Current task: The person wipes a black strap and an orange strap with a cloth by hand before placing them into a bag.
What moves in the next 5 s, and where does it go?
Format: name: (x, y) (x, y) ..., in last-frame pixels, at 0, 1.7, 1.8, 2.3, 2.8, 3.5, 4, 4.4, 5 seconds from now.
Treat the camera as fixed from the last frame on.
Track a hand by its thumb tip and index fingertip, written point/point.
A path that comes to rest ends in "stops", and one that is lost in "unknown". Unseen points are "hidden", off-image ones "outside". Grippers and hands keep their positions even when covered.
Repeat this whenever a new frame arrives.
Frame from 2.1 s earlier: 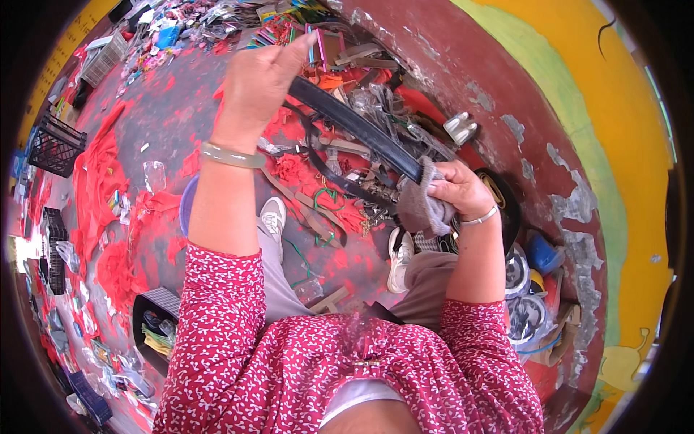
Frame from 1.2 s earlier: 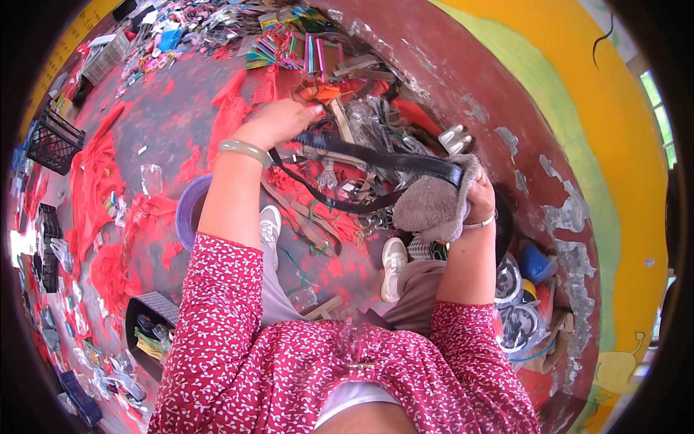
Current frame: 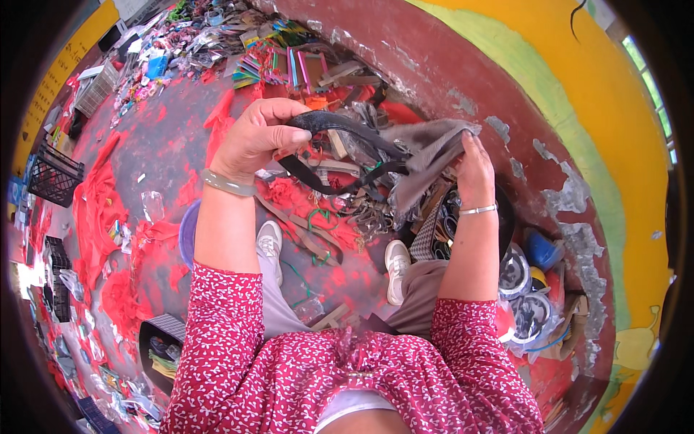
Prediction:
black strap: (345, 130) hidden hidden (348, 175) (342, 172) (369, 163) (386, 158) (381, 160) (369, 164)
gray cloth: (426, 157) (362, 210) (362, 210) (383, 213) (427, 229) (390, 202) (397, 193) (408, 175) (464, 146)
left hand: (303, 134)/(315, 126) (371, 135)/(364, 129) (370, 133)/(363, 127) (347, 116)/(339, 114) (275, 90)/(267, 97) (390, 166)/(388, 164) (405, 177)/(387, 161) (406, 179)/(396, 194) (354, 165)/(380, 162)
right hand: (466, 135)/(456, 127) (365, 169)/(353, 172) (363, 174)/(353, 178) (380, 199)/(377, 203) (430, 220)/(430, 224) (404, 174)/(388, 173) (403, 147)/(400, 161) (435, 132)/(423, 137) (494, 147)/(475, 124)

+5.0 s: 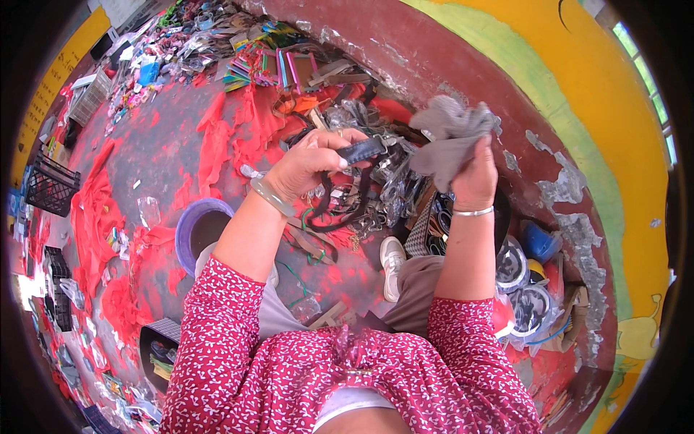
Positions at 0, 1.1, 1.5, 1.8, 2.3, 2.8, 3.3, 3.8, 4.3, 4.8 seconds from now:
black strap: (352, 161) (372, 159) (355, 156) (373, 152) (370, 177) (359, 194) (366, 178) (351, 178) (342, 185) (310, 140)
gray cloth: (450, 139) (434, 133) (438, 134) (399, 143) (385, 136) (369, 127) (394, 182) (368, 157) (363, 137) (382, 195)
left hand: (337, 163)/(364, 158) (380, 173)/(380, 165) (362, 158)/(370, 152) (375, 171)/(387, 159) (372, 182)/(387, 176) (376, 183)/(389, 170) (368, 184)/(383, 180) (346, 181)/(372, 170) (331, 126)/(351, 131) (289, 104)/(317, 102)
right hand: (480, 138)/(460, 116) (479, 128)/(462, 112) (468, 136)/(446, 118) (406, 146)/(390, 137) (379, 150)/(379, 144) (376, 161)/(378, 151) (407, 132)/(391, 145) (375, 168)/(370, 160) (368, 162)/(365, 145) (414, 174)/(397, 163)

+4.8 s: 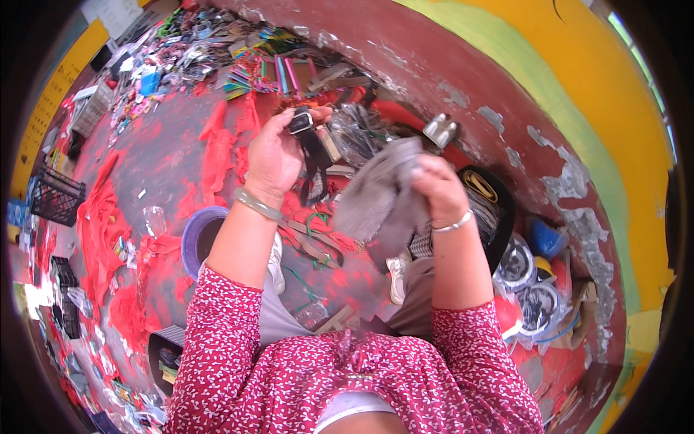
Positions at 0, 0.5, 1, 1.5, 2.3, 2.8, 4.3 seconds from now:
black strap: (310, 146) (345, 179) (368, 191) (355, 184) (332, 171) (336, 177) (343, 214)
gray cloth: (384, 199) (378, 133) (381, 169) (357, 155) (410, 159) (403, 153) (377, 199)
left hand: (288, 112)/(316, 108) (321, 119)/(367, 122) (392, 219)/(369, 194) (364, 189)/(374, 173) (330, 185)/(335, 189) (329, 173)/(341, 186) (369, 167)/(361, 177)
right hand: (415, 176)/(398, 166) (392, 145)/(383, 126) (389, 143)/(375, 145) (383, 167)/(370, 150) (444, 127)/(422, 116) (434, 142)/(419, 110) (370, 154)/(364, 145)

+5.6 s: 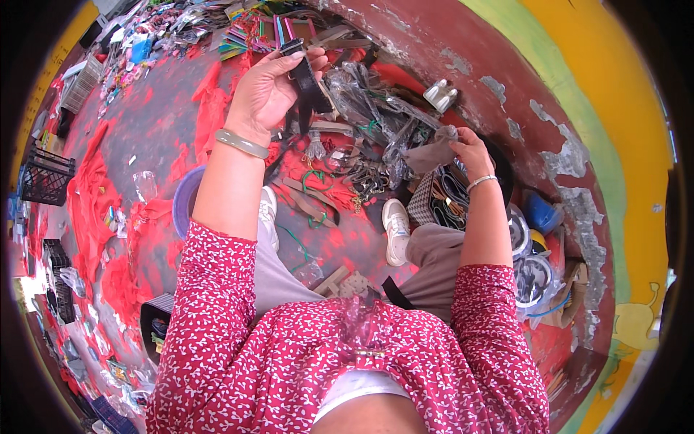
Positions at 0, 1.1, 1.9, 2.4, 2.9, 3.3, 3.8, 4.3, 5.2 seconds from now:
black strap: (305, 85) (343, 107) (356, 93) (315, 80) (280, 85) (287, 114) (350, 132) (354, 105) (361, 117)
left hand: (295, 52)/(309, 47) (348, 71)/(359, 58) (366, 83)/(377, 96) (289, 29)/(336, 32) (245, 29)/(257, 31) (276, 64)/(271, 70) (365, 128)/(365, 145) (363, 126)/(362, 129) (371, 123)/(373, 115)
right hand: (451, 144)/(449, 135) (362, 111)/(348, 69) (363, 97)/(350, 99) (338, 118)/(328, 119) (321, 151)/(322, 142) (360, 136)/(347, 111) (386, 121)/(391, 116) (382, 104)/(387, 106) (372, 93)/(373, 91)

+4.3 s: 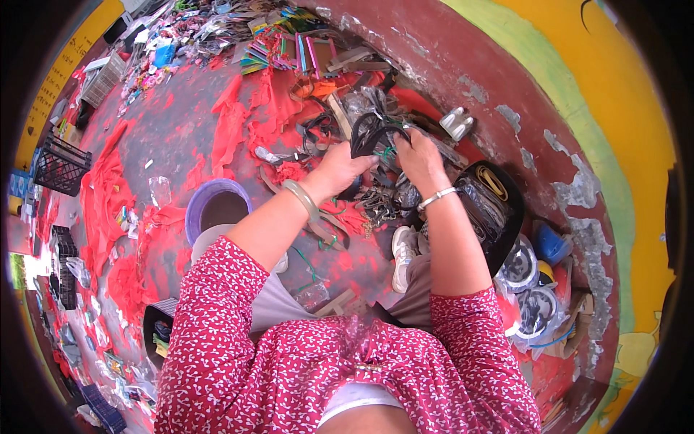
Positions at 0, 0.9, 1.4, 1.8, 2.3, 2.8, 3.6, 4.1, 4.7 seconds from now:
black strap: (371, 136) (376, 149) (369, 134) (367, 133) (365, 125) (353, 141) (331, 111) (475, 162) (525, 194)
left hand: (379, 159)/(378, 161) (386, 157)/(388, 148) (382, 153)/(386, 145) (370, 130)/(380, 136) (372, 134)/(383, 142) (355, 123)/(349, 117) (338, 96)/(352, 94) (401, 126)/(416, 133) (374, 147)/(378, 157)
right hand: (398, 137)/(403, 138) (388, 126)/(390, 122) (398, 128)/(399, 116) (375, 136)/(376, 134) (365, 147)/(368, 132) (351, 168)/(351, 154) (361, 160)/(385, 121) (456, 194)/(457, 170) (513, 210)/(515, 198)

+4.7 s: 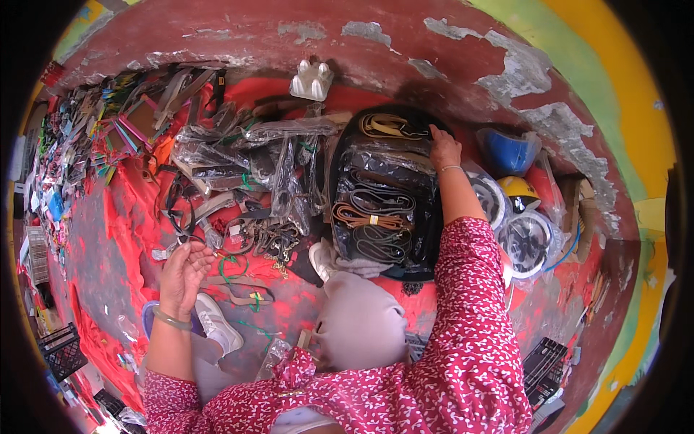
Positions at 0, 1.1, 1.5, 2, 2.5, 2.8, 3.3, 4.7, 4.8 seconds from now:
black strap: (432, 141) (414, 124) (414, 124) (409, 128) (412, 127) hidden hidden hidden hidden
coiled tan belt: (390, 127) (381, 123) (372, 119) (377, 123) stops
left hand: (185, 245)/(199, 247) (213, 265)/(221, 266) (216, 270)/(223, 271) (221, 272)/(228, 273) (224, 271)/(231, 273) (226, 271)/(231, 272) (226, 277)/(232, 279) (226, 290)/(231, 289) (216, 288)/(222, 287)
right hand: (437, 144)/(432, 127) (392, 129)/(395, 120) (365, 130)/(365, 124) (411, 139)/(413, 127) (416, 140)/(417, 136) (414, 133)/(415, 134) (420, 136)/(428, 128) (364, 128)/(367, 129) (367, 124)/(371, 125)

